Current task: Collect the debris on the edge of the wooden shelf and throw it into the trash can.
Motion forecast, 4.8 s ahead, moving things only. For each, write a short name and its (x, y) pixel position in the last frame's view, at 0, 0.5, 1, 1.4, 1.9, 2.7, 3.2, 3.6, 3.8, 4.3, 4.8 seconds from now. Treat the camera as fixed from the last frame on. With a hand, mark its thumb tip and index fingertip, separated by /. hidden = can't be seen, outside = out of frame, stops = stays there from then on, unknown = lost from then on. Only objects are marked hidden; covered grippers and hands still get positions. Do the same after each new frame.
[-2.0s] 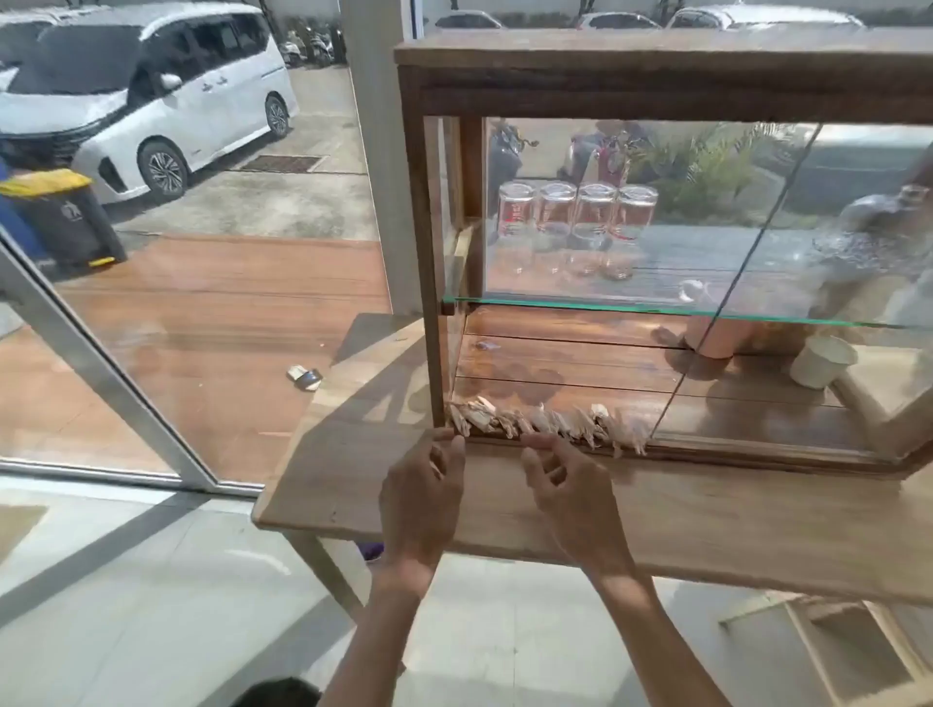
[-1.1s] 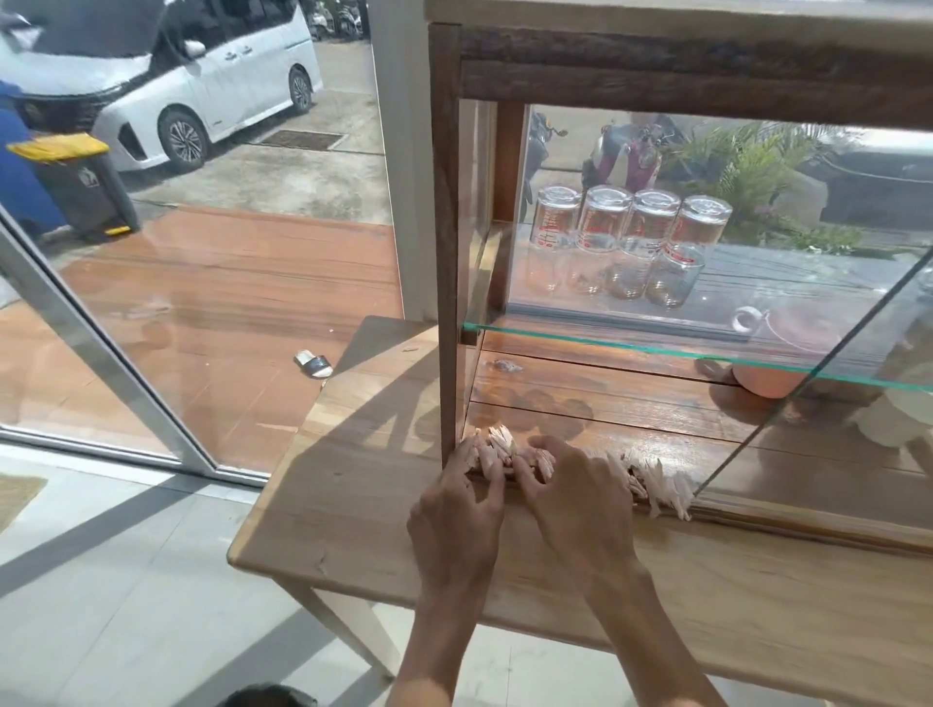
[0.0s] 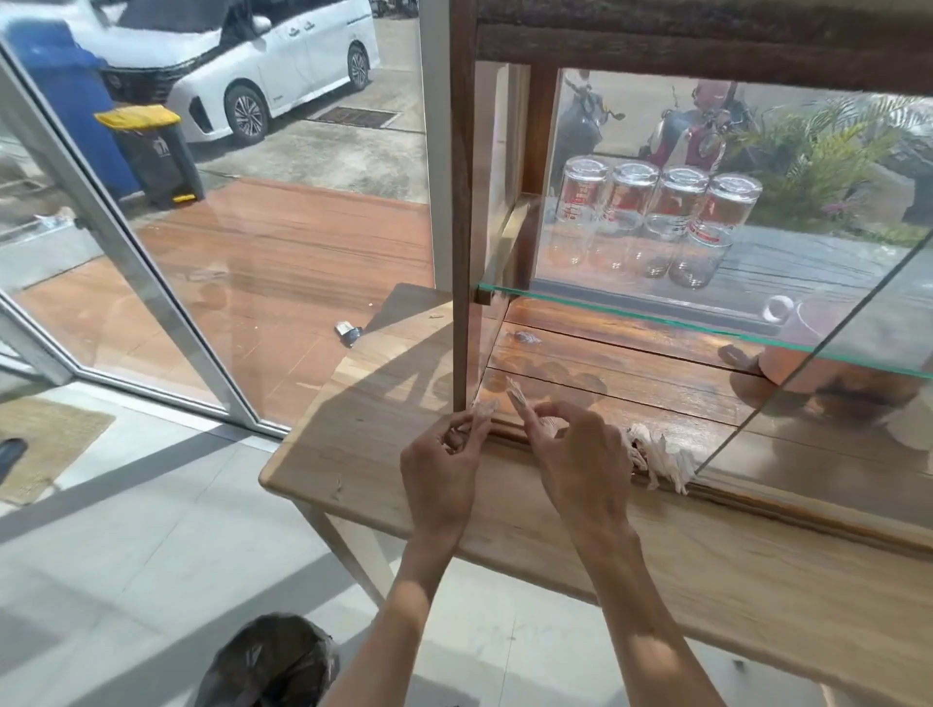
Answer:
pale crumpled paper scraps: (480, 414) (383, 489) (95, 695) outside outside hidden hidden hidden hidden hidden hidden
pale crumpled paper scraps: (516, 395) (443, 458) (195, 604) (139, 667) outside hidden hidden hidden hidden hidden hidden
pale crumpled paper scraps: (560, 430) (560, 430) (560, 430) (560, 430) (560, 430) (560, 430) (560, 430) (558, 429) (569, 425) (568, 426) (476, 436)
pale crumpled paper scraps: (602, 439) (602, 439) (602, 439) (602, 439) (602, 439) (602, 439) (602, 439) (598, 438) (600, 434) (597, 434) (526, 435)
left hand: (493, 416)/(482, 410) (396, 501)/(385, 491) (101, 676)/(105, 689) outside outside (212, 515)/(221, 493) (509, 448)/(507, 450) (596, 441)/(558, 442) (598, 433)/(568, 436) (574, 434)/(566, 439) (476, 451)/(472, 450)
right hand: (517, 397)/(529, 402) (448, 466)/(457, 459) (194, 621)/(206, 617) (124, 676)/(138, 677) (138, 656)/(132, 651) (302, 492)/(300, 474) (588, 453)/(589, 441) (604, 443)/(623, 438) (604, 437)/(613, 446) (603, 445)/(610, 452) (515, 449)/(529, 453)

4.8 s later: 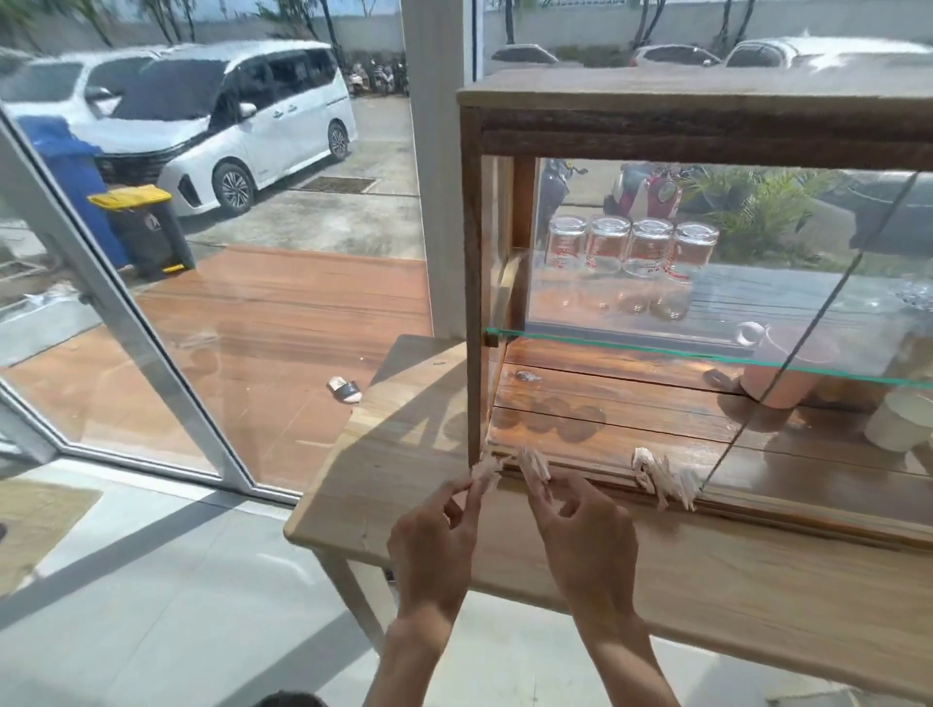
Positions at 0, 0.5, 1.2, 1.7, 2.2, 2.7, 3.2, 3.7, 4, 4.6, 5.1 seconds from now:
pale crumpled paper scraps: (487, 469) (255, 573) outside outside hidden hidden hidden hidden hidden hidden hidden
pale crumpled paper scraps: (534, 465) (351, 537) outside outside hidden hidden hidden hidden hidden hidden hidden
pale crumpled paper scraps: (647, 469) (647, 469) (647, 469) (647, 469) (647, 469) (647, 469) (647, 469) (647, 469) (639, 465) (630, 459) (644, 460)
left hand: (490, 482)/(486, 481) (229, 597)/(238, 599) outside outside outside (317, 597)/(320, 590) (567, 504)/(566, 501) (634, 486)/(643, 441) (636, 480)/(650, 433) (644, 474)/(638, 462) (655, 467)/(653, 440)
right hand: (526, 477)/(539, 480) (334, 565)/(345, 552) outside outside (170, 663)/(179, 647) (405, 576)/(409, 562) (641, 506)/(642, 496) (661, 489)/(684, 472) (654, 484)/(687, 462) (667, 487)/(674, 476) (669, 488)/(678, 464)

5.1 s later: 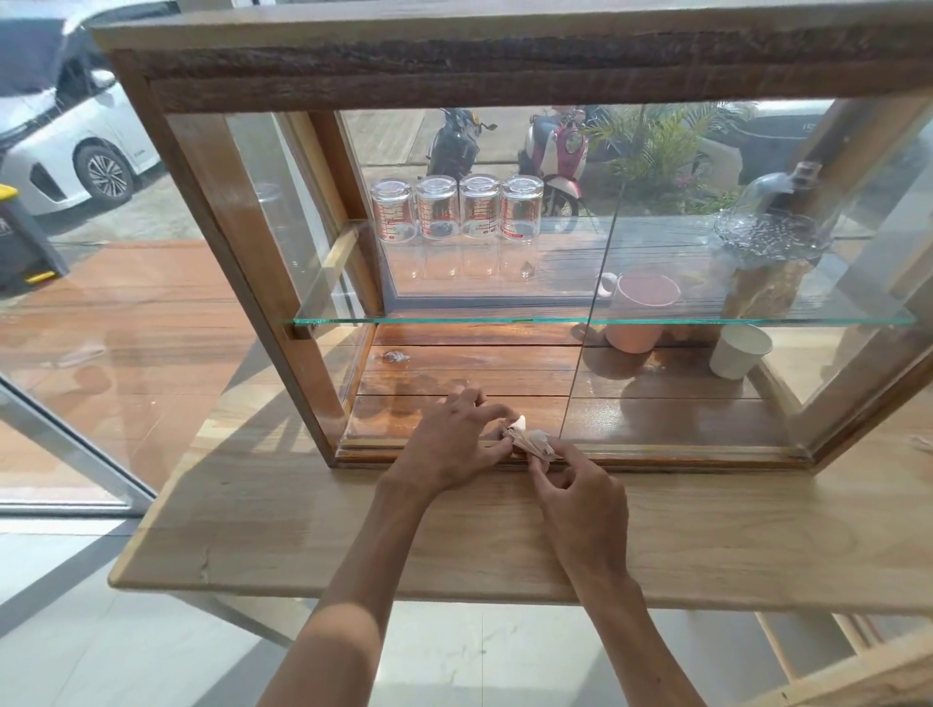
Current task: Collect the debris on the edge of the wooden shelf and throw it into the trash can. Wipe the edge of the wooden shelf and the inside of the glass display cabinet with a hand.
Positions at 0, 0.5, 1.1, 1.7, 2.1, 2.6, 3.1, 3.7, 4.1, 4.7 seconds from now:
pale crumpled paper scraps: (512, 429) (483, 433) (295, 528) outside outside outside outside hidden hidden hidden
pale crumpled paper scraps: (538, 446) (536, 442) (376, 480) (106, 689) outside outside outside hidden hidden hidden
left hand: (515, 436)/(516, 408) (489, 444)/(485, 426) (306, 535)/(294, 516) outside outside outside outside (156, 574)/(157, 548) (430, 504)/(414, 504) (492, 539)/(470, 490)
right hand: (525, 456)/(535, 430) (526, 450)/(539, 431) (353, 500)/(365, 476) outside outside outside outside (249, 562)/(249, 549) (525, 514)/(517, 514) (784, 380)/(879, 302)

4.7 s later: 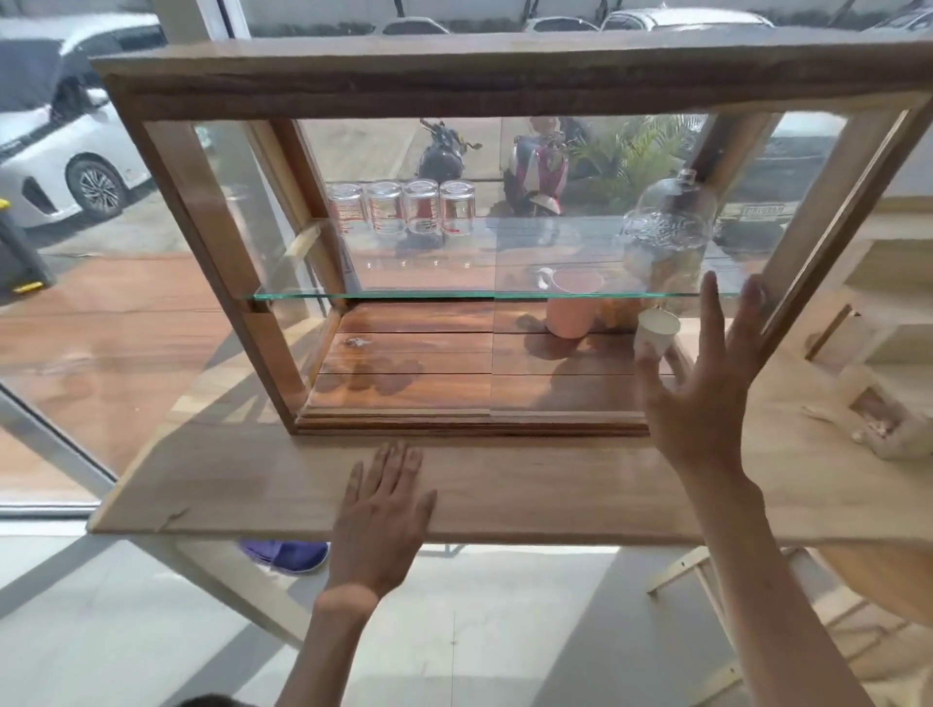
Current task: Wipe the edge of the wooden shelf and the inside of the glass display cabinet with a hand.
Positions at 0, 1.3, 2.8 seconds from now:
sliding glass cabinet door: (636, 286) (633, 289) (393, 290)
right hand: (649, 340)/(712, 274) (669, 326)/(716, 299) (507, 397)/(518, 348)

